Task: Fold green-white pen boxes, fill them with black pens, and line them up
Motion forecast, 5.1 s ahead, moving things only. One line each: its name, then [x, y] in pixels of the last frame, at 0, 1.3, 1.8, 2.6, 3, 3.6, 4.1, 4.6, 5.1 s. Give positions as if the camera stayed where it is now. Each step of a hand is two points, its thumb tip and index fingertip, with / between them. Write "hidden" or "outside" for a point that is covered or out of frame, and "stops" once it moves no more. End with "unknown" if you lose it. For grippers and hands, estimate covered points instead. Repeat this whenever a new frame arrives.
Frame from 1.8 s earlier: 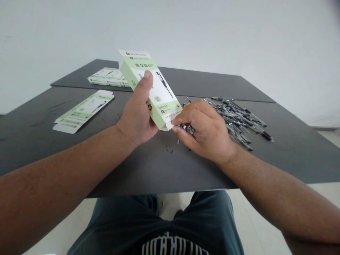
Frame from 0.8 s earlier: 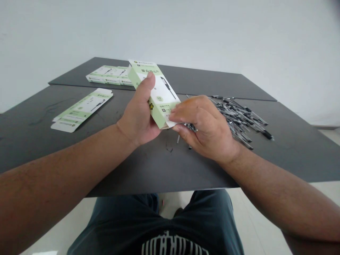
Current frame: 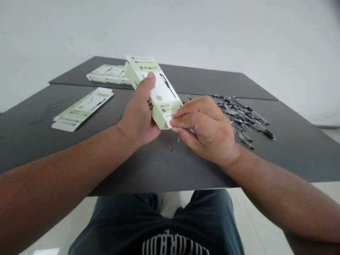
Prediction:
assembled green-white pen box: [155, 92] [162, 92] [171, 89] [188, 80] [186, 83] [184, 83] [182, 84] [185, 82] [187, 80]
left hand: [153, 73]/[165, 78] [159, 70]/[177, 81] [172, 79]/[183, 86] [183, 116]/[188, 95] [183, 118]/[186, 99] [183, 119]/[182, 97] [185, 120]/[180, 96] [185, 115]/[186, 92] [183, 107]/[184, 90]
right hand: [174, 128]/[171, 131] [175, 132]/[175, 107] [187, 112]/[183, 88] [189, 102]/[201, 74] [188, 104]/[198, 77] [184, 104]/[194, 79] [183, 105]/[190, 81] [187, 99]/[193, 78] [191, 96]/[199, 72]

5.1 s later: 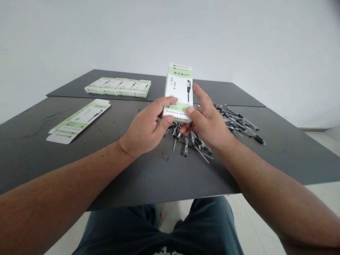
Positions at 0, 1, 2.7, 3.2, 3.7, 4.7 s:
assembled green-white pen box: [178, 93] [177, 89] [149, 88] [142, 88] stops
left hand: [175, 116]/[176, 101] [166, 112]/[171, 101] [153, 129]/[156, 126] [152, 130]/[156, 127] [153, 130]/[157, 127] [150, 122]/[151, 125]
right hand: [183, 107]/[190, 85] [188, 105]/[185, 92] [149, 95]/[153, 95] [142, 96]/[147, 96] unknown

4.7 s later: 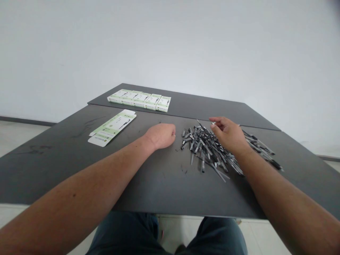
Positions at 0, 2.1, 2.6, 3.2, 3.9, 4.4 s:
flat green-white pen box: [113, 127] [113, 127] [113, 127] [115, 127] [115, 127] [142, 108]
left hand: [171, 135]/[171, 137] [144, 113]/[142, 109] unknown
right hand: [211, 126]/[209, 121] [203, 133]/[198, 127] stops

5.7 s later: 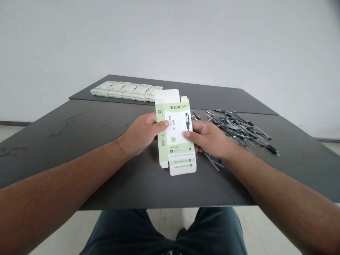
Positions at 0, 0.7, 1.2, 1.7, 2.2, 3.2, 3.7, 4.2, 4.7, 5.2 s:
flat green-white pen box: [175, 132] [178, 154] [179, 140] [174, 125] [168, 136] [178, 121] [178, 120] [175, 117] [176, 113] [177, 112]
left hand: [175, 124]/[175, 124] [179, 133]/[179, 134] [180, 136]/[180, 138] [170, 120]/[175, 120] [179, 134]/[180, 129] [169, 119]/[165, 125] [168, 120]/[164, 127] [169, 115]/[164, 122] [176, 124]/[176, 120] [179, 131]/[178, 122]
right hand: [178, 136]/[181, 139] [179, 129]/[183, 134] [186, 120]/[186, 128] [176, 134]/[178, 138] [180, 147]/[173, 152] [182, 126]/[182, 134] [185, 122]/[186, 133] [186, 128]/[184, 136] [181, 132]/[177, 135] [177, 135]/[177, 135]

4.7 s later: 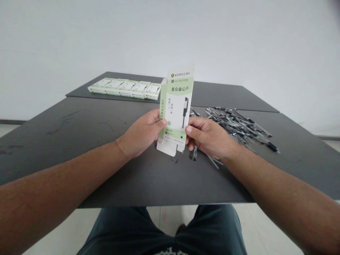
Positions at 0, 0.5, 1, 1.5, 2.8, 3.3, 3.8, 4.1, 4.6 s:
flat green-white pen box: [176, 110] [176, 109] [178, 110] [174, 126] [181, 147] [181, 132] [184, 118] [181, 108] [180, 100]
left hand: [176, 122]/[175, 118] [179, 129]/[178, 119] [178, 129]/[181, 124] [173, 119]/[175, 118] [183, 138]/[183, 137] [182, 134]/[181, 133] [180, 130]/[178, 130] [173, 121]/[171, 123] [174, 121]/[174, 120]
right hand: [181, 130]/[177, 133] [176, 132]/[176, 133] [176, 131]/[181, 129] [175, 133]/[179, 135] [184, 117]/[181, 127] [185, 117]/[181, 122] [185, 118]/[180, 126] [175, 134]/[176, 137] [175, 133]/[176, 135]

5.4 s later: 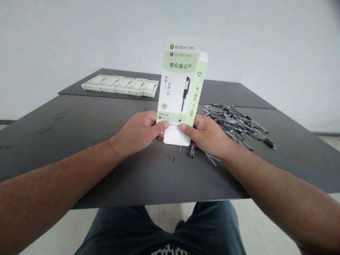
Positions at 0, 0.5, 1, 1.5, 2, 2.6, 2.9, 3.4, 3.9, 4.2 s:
flat green-white pen box: [181, 91] [178, 91] [175, 92] [175, 94] [178, 92] [185, 95] [182, 101] [176, 109] [175, 129] [176, 146]
left hand: [171, 123]/[166, 131] [171, 128]/[171, 130] [174, 131]/[177, 128] [175, 130]/[177, 121] [175, 130]/[175, 118] [173, 125]/[171, 129] [176, 126]/[173, 123] [178, 130]/[176, 121] [176, 130]/[178, 124] [177, 132]/[180, 128]
right hand: [175, 127]/[172, 126] [176, 131]/[171, 126] [174, 133]/[169, 128] [177, 134]/[168, 132] [176, 134]/[166, 130] [173, 132]/[169, 127] [172, 135]/[174, 142] [174, 134]/[170, 134] [174, 133]/[174, 137] [175, 128]/[173, 133]

